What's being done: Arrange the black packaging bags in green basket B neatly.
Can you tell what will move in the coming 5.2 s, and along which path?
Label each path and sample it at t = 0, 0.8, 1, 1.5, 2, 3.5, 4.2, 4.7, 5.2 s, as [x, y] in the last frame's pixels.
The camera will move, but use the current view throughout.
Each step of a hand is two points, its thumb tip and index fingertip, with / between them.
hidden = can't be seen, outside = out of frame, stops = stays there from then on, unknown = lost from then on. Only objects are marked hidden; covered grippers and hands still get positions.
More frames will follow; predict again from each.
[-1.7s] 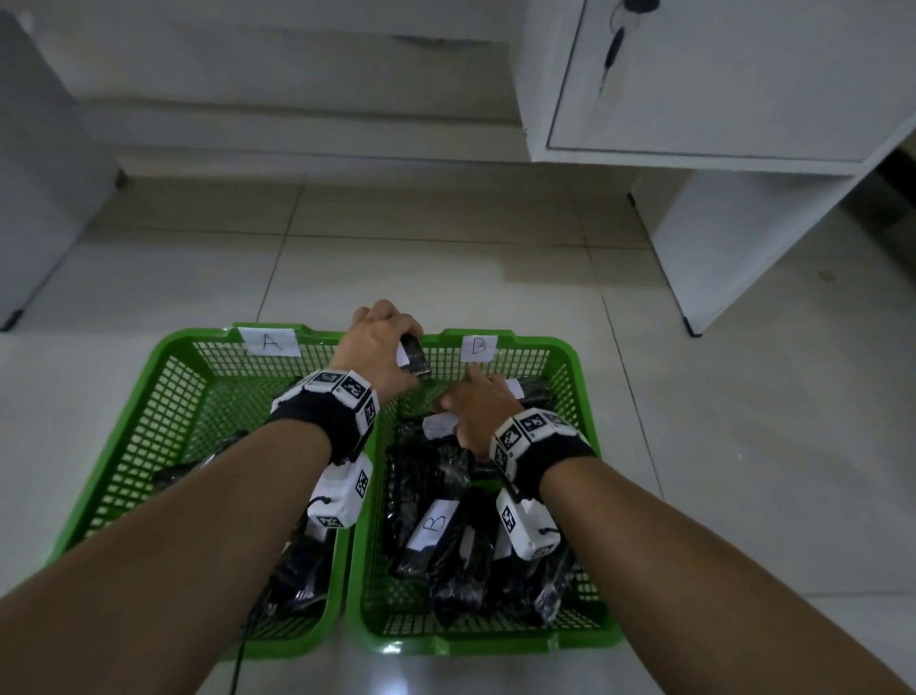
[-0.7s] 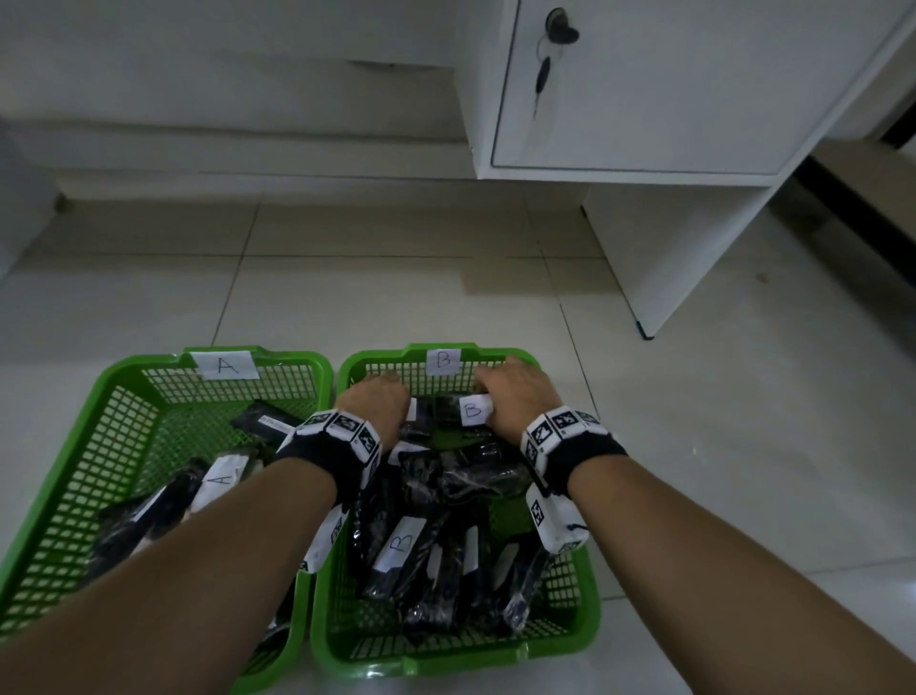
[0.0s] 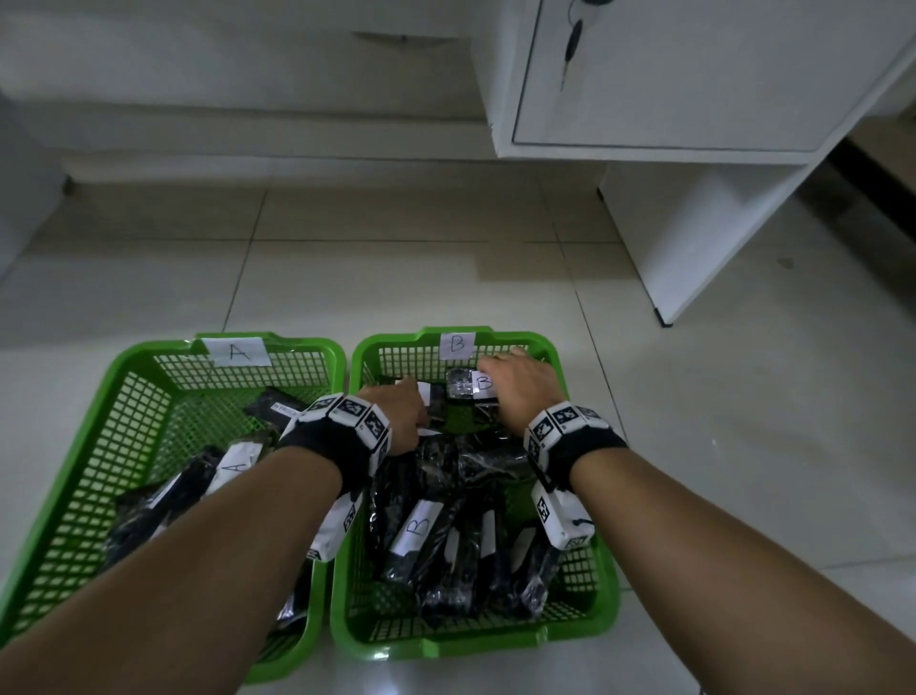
black bag with small B label: [474, 384] [494, 340] [487, 382] [482, 400] [465, 387] [527, 391] [485, 383] [476, 397] [477, 401]
glossy black bag with B label: [429, 457] [429, 457] [429, 457] [429, 457] hidden [428, 504] [424, 487] stops
left hand: [422, 434]/[420, 419] [412, 407]/[415, 408] [422, 421]/[415, 420] [416, 429]/[427, 409] [428, 447]/[429, 433] [419, 435]/[405, 409] [422, 434]/[419, 438] [425, 428]/[424, 426] [421, 434]/[430, 433]
right hand: [502, 393]/[481, 376] [505, 375]/[499, 349] [493, 410]/[497, 393] [487, 426]/[497, 407] [464, 416]/[476, 395] [514, 406]/[519, 403] [492, 396]/[483, 361] [499, 400]/[475, 379] [507, 419]/[491, 410]

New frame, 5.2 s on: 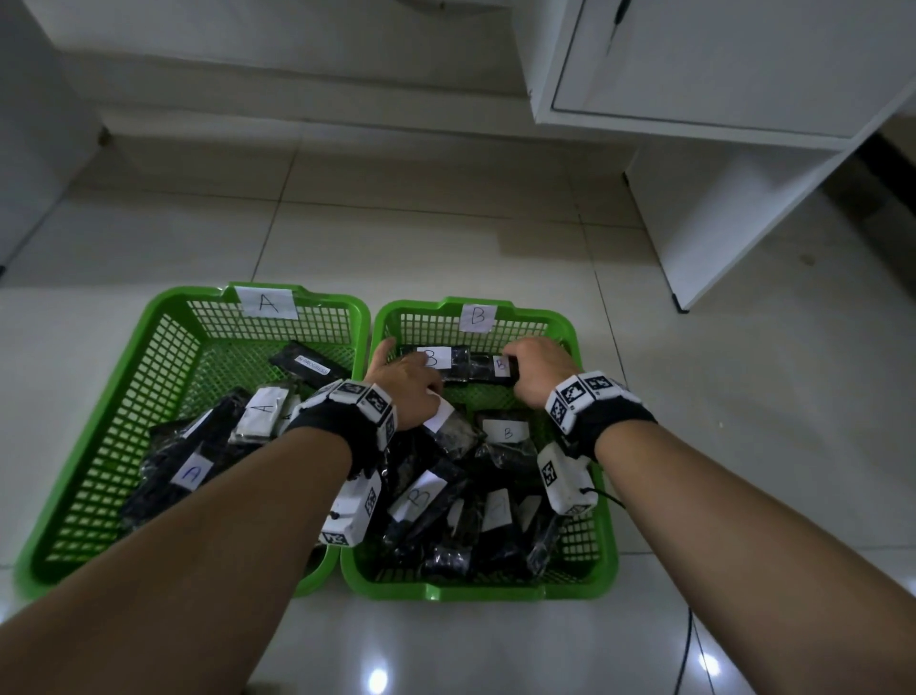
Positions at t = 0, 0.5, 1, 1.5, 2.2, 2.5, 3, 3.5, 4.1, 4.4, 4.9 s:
glossy black bag with B label: [448, 426] [460, 352] [521, 356] [513, 365] [467, 377] [446, 360] [442, 326] [434, 323] [442, 415] [445, 417] [453, 410]
long black bag with B label: [418, 504] [418, 504] [418, 504] [418, 504] [418, 504] [418, 504] [418, 504] [418, 504] [481, 543] [479, 536] [463, 537]
left hand: [439, 393]/[447, 395] [459, 333]/[456, 330] [470, 461]/[457, 412] [482, 406]/[473, 425] [443, 403]/[440, 342] [437, 373]/[425, 347] [420, 340]/[418, 339] [411, 324]/[424, 350] [437, 417]/[435, 396] [432, 432]/[431, 401] [423, 413]/[427, 393]
right hand: [523, 387]/[508, 377] [491, 357]/[480, 315] [542, 367]/[546, 350] [544, 361]/[539, 356] [504, 368]/[498, 365] [472, 378]/[475, 378] [432, 456]/[428, 417] [397, 462]/[406, 423] [489, 439]/[508, 417] [488, 442]/[513, 416] [486, 445]/[520, 432]

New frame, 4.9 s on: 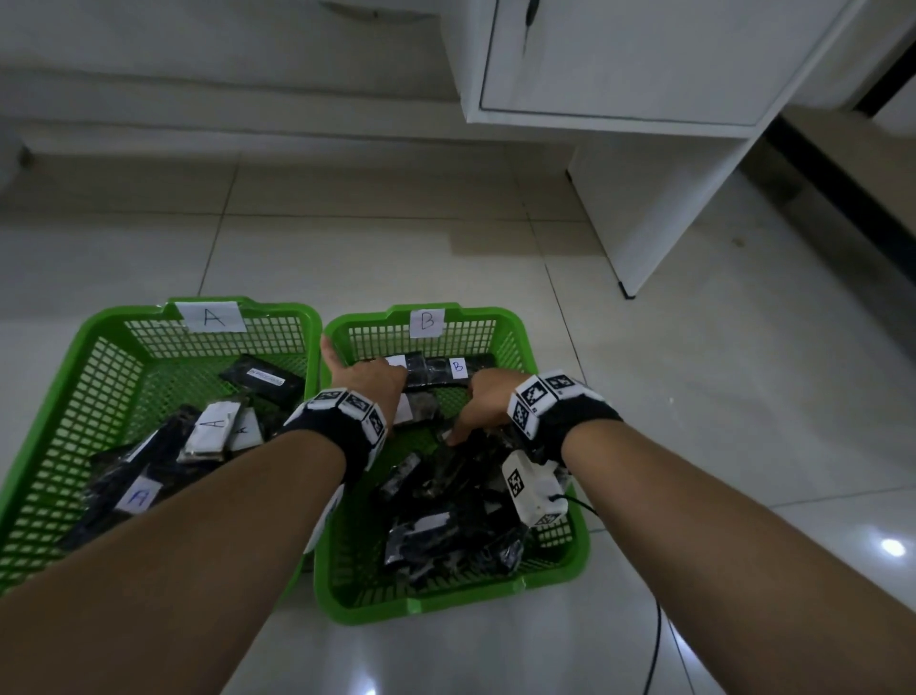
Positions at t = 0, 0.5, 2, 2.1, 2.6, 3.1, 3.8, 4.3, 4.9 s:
flat black bag with B label: hidden hidden [482, 426] [491, 390] [462, 382] [489, 402] [468, 406] [460, 413] hidden
left hand: [382, 414]/[385, 394] [389, 402]/[401, 349] [420, 422]/[453, 425] [427, 421]/[454, 424] [377, 428]/[387, 379] [364, 432]/[386, 378] [366, 429]/[386, 370] [366, 426]/[376, 388] [407, 434]/[406, 444]
right hand: [446, 440]/[479, 423] [463, 427]/[483, 417] [493, 397]/[498, 405] [511, 376]/[516, 383] [493, 371]/[489, 379] [492, 362]/[501, 353] [489, 363]/[488, 363] [475, 417]/[479, 412] [458, 474]/[435, 440]

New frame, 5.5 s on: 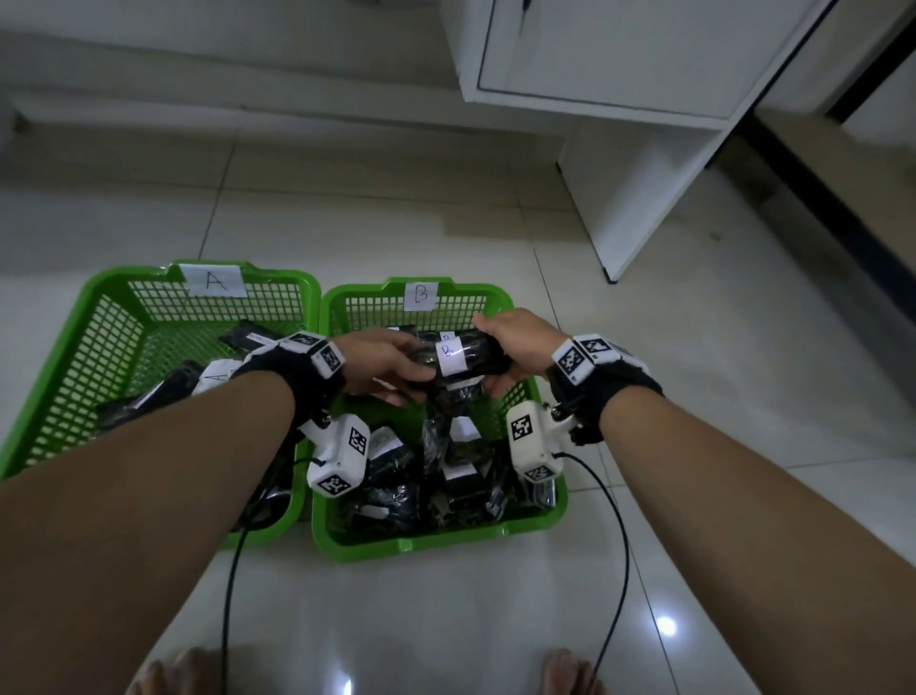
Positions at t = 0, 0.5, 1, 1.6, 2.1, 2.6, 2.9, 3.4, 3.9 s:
thick black bag with B label: [458, 355] [446, 311] [445, 321] [353, 340] [386, 362] [400, 414] [398, 417] [388, 406] [388, 406]
black bag with large B label: hidden hidden hidden hidden hidden [463, 429] [471, 423] [462, 378] [482, 333]
left hand: [428, 382]/[438, 363] [430, 328]/[430, 301] [410, 331]/[420, 337] [369, 301]/[329, 318] [398, 335]/[361, 360] [404, 394]/[386, 390] [395, 403]/[371, 396] [392, 394]/[366, 383] [359, 339]/[369, 316]
right hand: [471, 322]/[477, 348] [460, 339]/[457, 303] [440, 348]/[463, 335] [374, 475]/[396, 432] [481, 430]/[482, 412] [484, 454]/[467, 406] [473, 429]/[486, 406] [455, 392]/[471, 372] [454, 331]/[465, 316]

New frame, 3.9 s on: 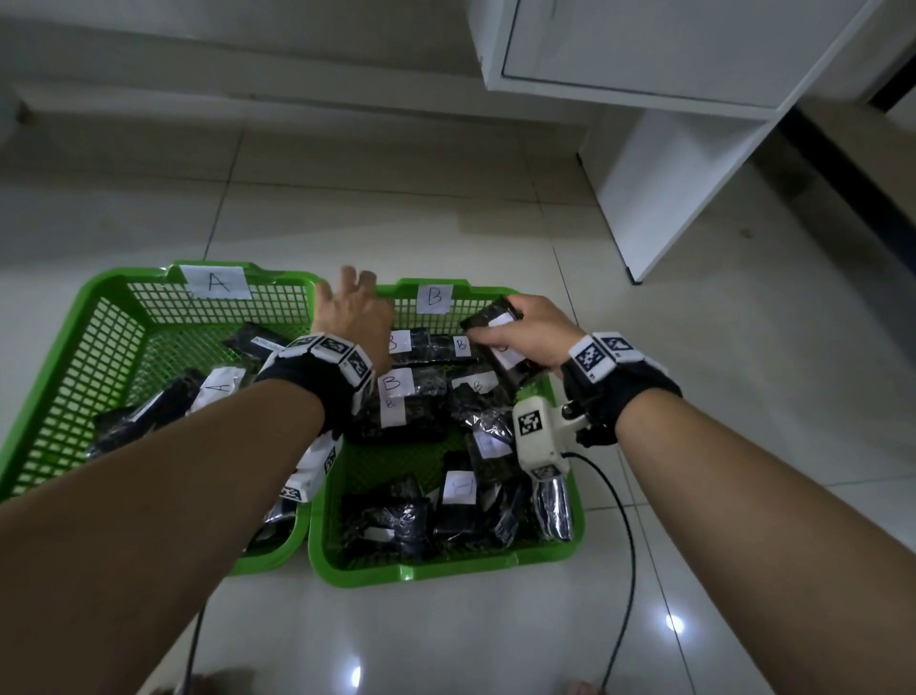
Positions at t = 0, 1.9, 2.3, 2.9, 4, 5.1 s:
black bag with large B label: [501, 341] [463, 332] stops
crinkled black bag with B label: [481, 414] [481, 414] [479, 409] [475, 407] [468, 319] [393, 325]
left hand: [370, 346]/[381, 321] [404, 372]/[392, 371] unknown
right hand: [471, 339]/[483, 322] [506, 344]/[498, 346] [480, 393]/[488, 398] [483, 397]/[474, 393] [477, 343]/[482, 305] [424, 335]/[425, 316]

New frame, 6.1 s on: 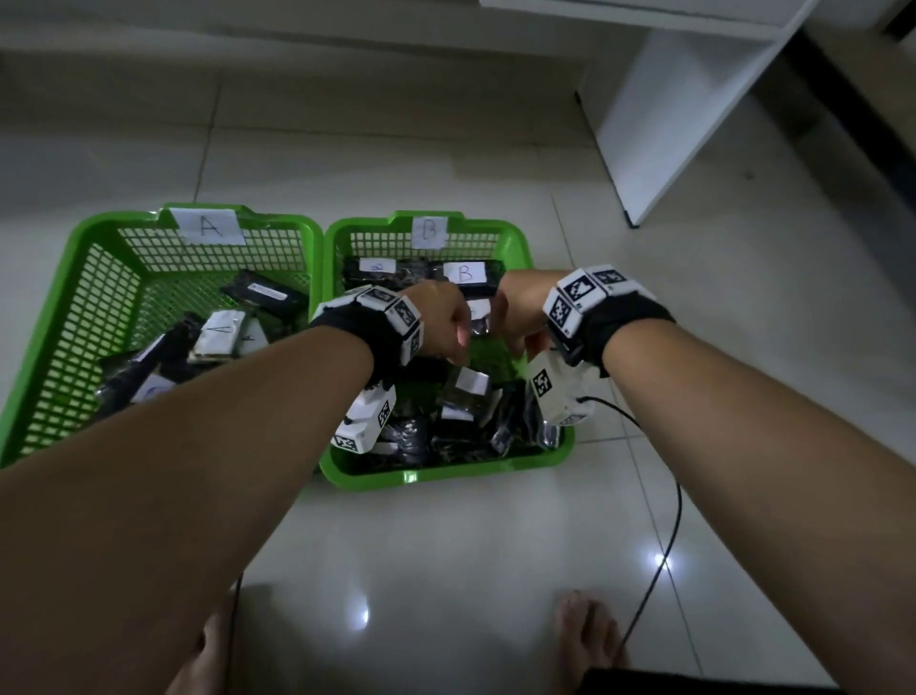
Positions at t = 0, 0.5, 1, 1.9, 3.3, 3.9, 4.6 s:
shiny black bag with B label: [542, 420] [548, 404] [509, 242] [415, 289] [418, 306] [410, 308] [420, 307]
dark bag with white label: [467, 388] [466, 393] [435, 286] [317, 248] [491, 292] [461, 304] [458, 306]
left hand: [465, 363]/[459, 349] [491, 402]/[476, 369] [437, 284]/[461, 288] [333, 232]/[326, 240] [394, 373]/[425, 267] [387, 367]/[420, 281] [393, 380]/[417, 281]
right hand: [522, 346]/[506, 338] [530, 368]/[542, 348] [551, 269]/[538, 247] [424, 311]/[425, 282] [520, 304]/[496, 284] [496, 315]/[481, 295] [464, 364]/[466, 356]

